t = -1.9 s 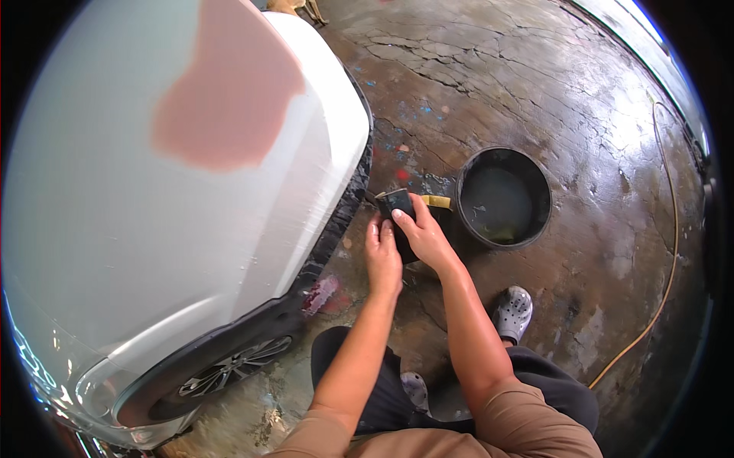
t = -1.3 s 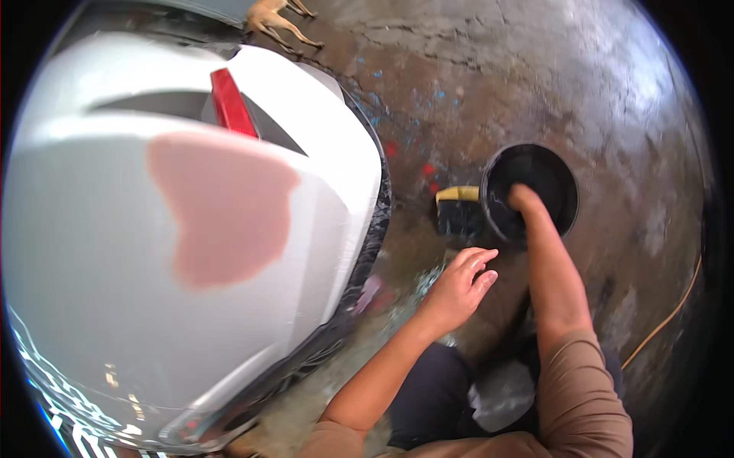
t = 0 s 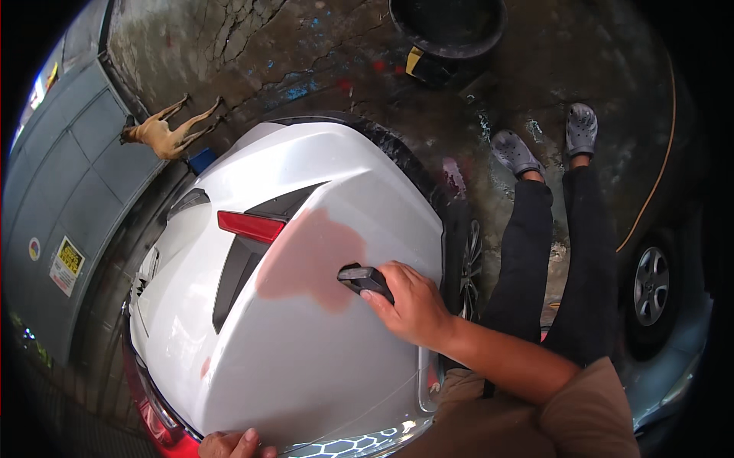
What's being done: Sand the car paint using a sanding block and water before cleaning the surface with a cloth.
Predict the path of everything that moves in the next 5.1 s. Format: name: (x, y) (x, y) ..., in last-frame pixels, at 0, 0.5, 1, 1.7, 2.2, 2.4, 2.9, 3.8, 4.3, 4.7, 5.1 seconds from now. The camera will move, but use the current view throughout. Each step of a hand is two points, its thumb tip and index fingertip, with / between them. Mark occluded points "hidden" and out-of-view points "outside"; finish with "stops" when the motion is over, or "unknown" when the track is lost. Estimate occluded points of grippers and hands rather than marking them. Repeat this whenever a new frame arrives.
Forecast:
dark grey sanding block: (367, 282) (333, 193) (357, 264) (341, 230) (329, 219) (321, 223) (331, 226) (302, 213) (342, 250) (369, 258) (371, 245)
black sandpaper sheet: (361, 278) (327, 189) (351, 261) (337, 227) (325, 217) (317, 220) (327, 224) (297, 210) (337, 247) (364, 255) (366, 242)
left hand: (270, 443)/(244, 424) (261, 451)/(236, 433) (258, 457)/(232, 436) outside/(232, 440) (249, 457)/(235, 443) outside/(235, 445) outside/(233, 444) outside outside/(227, 435) outside/(230, 445) outside/(229, 446)
right hand: (361, 275)/(365, 249) (343, 230)/(354, 212) (352, 264)/(368, 249) (342, 238)/(358, 227) (331, 218)/(347, 205) (327, 221)/(343, 209) (332, 234)/(348, 220) (320, 253)/(328, 232) (344, 256)/(350, 230) (365, 262)/(380, 251) (373, 252)/(383, 238)

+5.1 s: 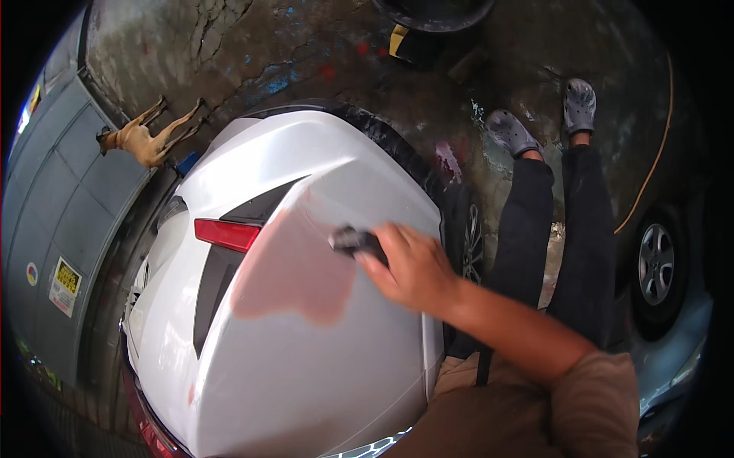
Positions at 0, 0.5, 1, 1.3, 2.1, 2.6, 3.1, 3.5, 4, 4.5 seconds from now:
dark grey sanding block: (360, 244) (348, 218) (340, 233) (340, 243) (342, 277) (351, 242) (334, 202) (311, 249) (333, 212) (466, 126)
black sandpaper sheet: (354, 242) (342, 215) (335, 230) (334, 239) (337, 273) (346, 239) (331, 198) (307, 247) (328, 208) (460, 121)
left hand: outside outside outside outside outside outside outside outside outside (272, 428)/(242, 409)
right hand: (363, 252)/(374, 235) (350, 235)/(368, 216) (344, 248)/(362, 234) (341, 248)/(361, 234) (344, 270)/(367, 260) (350, 255)/(371, 247) (331, 246)/(347, 227) (320, 255)/(334, 237) (336, 250)/(352, 229) (465, 143)/(490, 130)

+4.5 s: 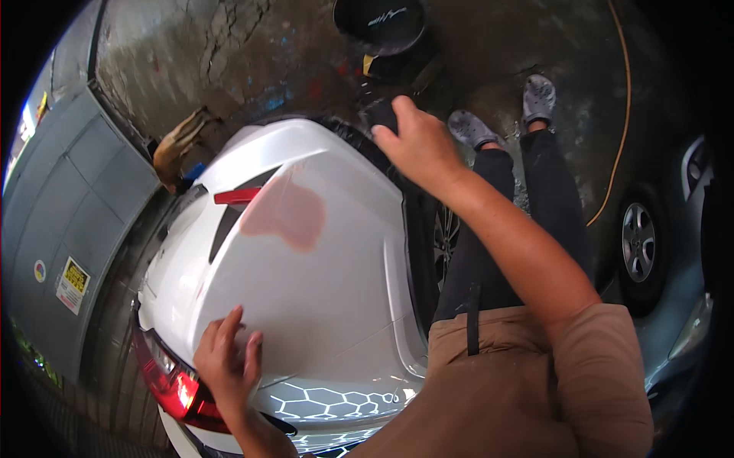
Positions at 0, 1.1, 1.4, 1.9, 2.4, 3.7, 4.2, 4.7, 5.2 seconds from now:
dark grey sanding block: (382, 118) (612, 208) (632, 215) (636, 213) (613, 220) (603, 210) (606, 207) (595, 235) (592, 249)
black sandpaper sheet: (377, 116) (683, 283) (697, 315) (694, 315) (673, 309) (661, 308) (664, 292) (624, 351) (559, 423)
left hand: (256, 335)/(235, 308) (331, 227)/(313, 178) (330, 248)/(310, 198) (326, 286)/(304, 236) (318, 208)/(292, 166) unknown
right hand: (381, 128)/(400, 118) (614, 200)/(619, 191) (636, 209)/(637, 198) (642, 206)/(639, 198) (619, 209)/(617, 195) (608, 201)/(605, 187) (612, 203)/(610, 187) (625, 206)/(605, 195) (629, 218)/(612, 199)

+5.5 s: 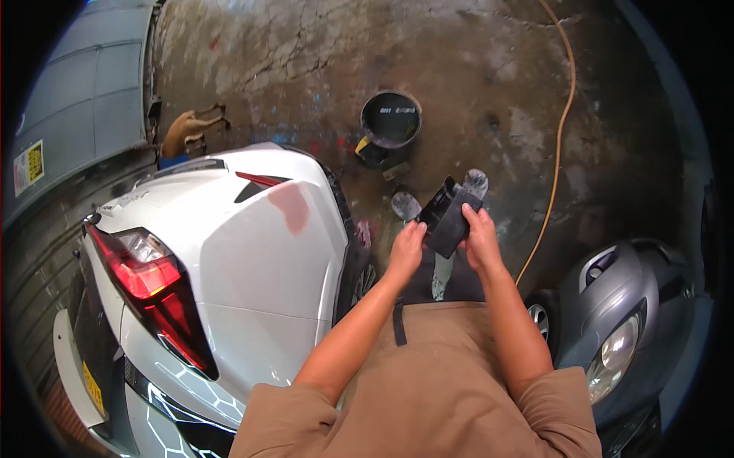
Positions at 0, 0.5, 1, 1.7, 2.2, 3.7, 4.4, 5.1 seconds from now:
dark grey sanding block: (453, 223) (458, 214) (445, 199) (424, 194) (428, 189) (468, 158) (419, 189) (413, 223)
black sandpaper sheet: (435, 208) (406, 137) (410, 172) (384, 159) stops
yellow-backed sandpaper sheet: (368, 150) (368, 150) (368, 150) (368, 150) (355, 157) (432, 150) (405, 184) (404, 217)
left hand: (425, 224)/(430, 231) (395, 142)/(401, 141) (404, 172)/(408, 172) (350, 145)/(343, 154) (357, 163)/(349, 160) (418, 171)/(413, 165) (375, 200)/(392, 180) (376, 219)/(381, 204)
right hand: (466, 207)/(461, 206) (462, 199)/(460, 202) (444, 193)/(446, 191) (422, 189)/(424, 186) (425, 184)/(429, 181) (457, 140)/(456, 132) (427, 222)/(437, 142) (413, 195)/(416, 146)

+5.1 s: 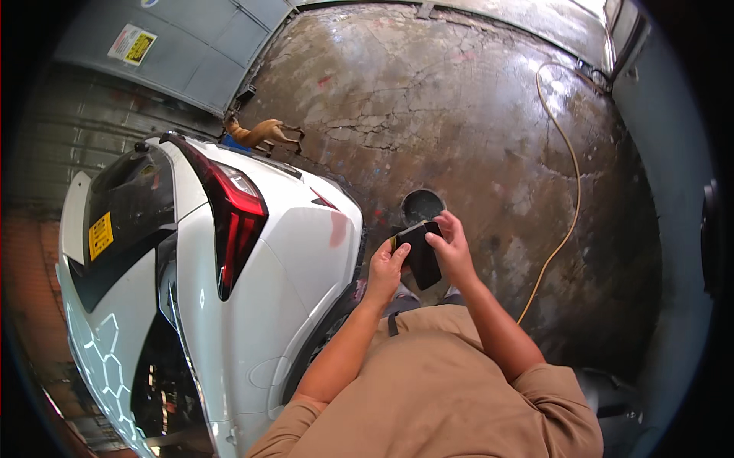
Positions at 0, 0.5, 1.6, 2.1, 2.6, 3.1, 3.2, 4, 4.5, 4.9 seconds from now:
dark grey sanding block: (421, 254) (371, 253) (339, 243) (325, 251) (327, 247) (334, 222) (321, 243) (346, 216) (343, 228) (350, 228)
yellow-backed sandpaper sheet: (417, 248) (369, 249) (336, 243) (320, 252) (322, 248) (331, 221) (314, 244) (342, 215) (339, 228) (348, 227)
left hand: (404, 243)/(408, 238) (366, 250)/(358, 239) (272, 252)/(281, 245) (267, 246)/(272, 243) (270, 247)/(273, 243) (274, 246)/(278, 241) (272, 246)/(277, 241) (273, 248)/(278, 242) (274, 246)/(281, 239) (268, 245)/(277, 239)
right hand: (427, 238)/(437, 217) (363, 263)/(374, 251) (328, 253)/(334, 245) (321, 258)/(328, 246) (323, 253)/(326, 240) (325, 238)/(332, 224) (318, 246)/(325, 233) (337, 222)/(343, 217) (330, 236)/(339, 226) (347, 231)/(353, 225)

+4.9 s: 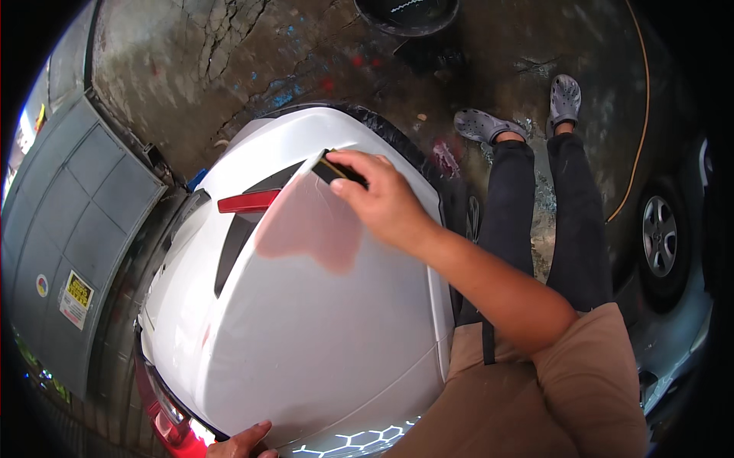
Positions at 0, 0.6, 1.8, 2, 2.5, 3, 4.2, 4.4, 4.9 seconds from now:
dark grey sanding block: (338, 173) (378, 212) (367, 177) (375, 235) (367, 194) (355, 299) (333, 225) (337, 193) (327, 149)
yellow-backed sandpaper sheet: (334, 169) (373, 210) (363, 176) (371, 233) (363, 192) (348, 297) (328, 223) (334, 191) (323, 147)
right hand: (340, 188)/(334, 159) (373, 219)/(381, 202) (365, 206)/(380, 197) (370, 236)/(385, 226) (362, 227)/(376, 216) (354, 282)/(361, 266) (333, 223)/(344, 205) (333, 201)/(345, 184) (331, 174)/(347, 163)

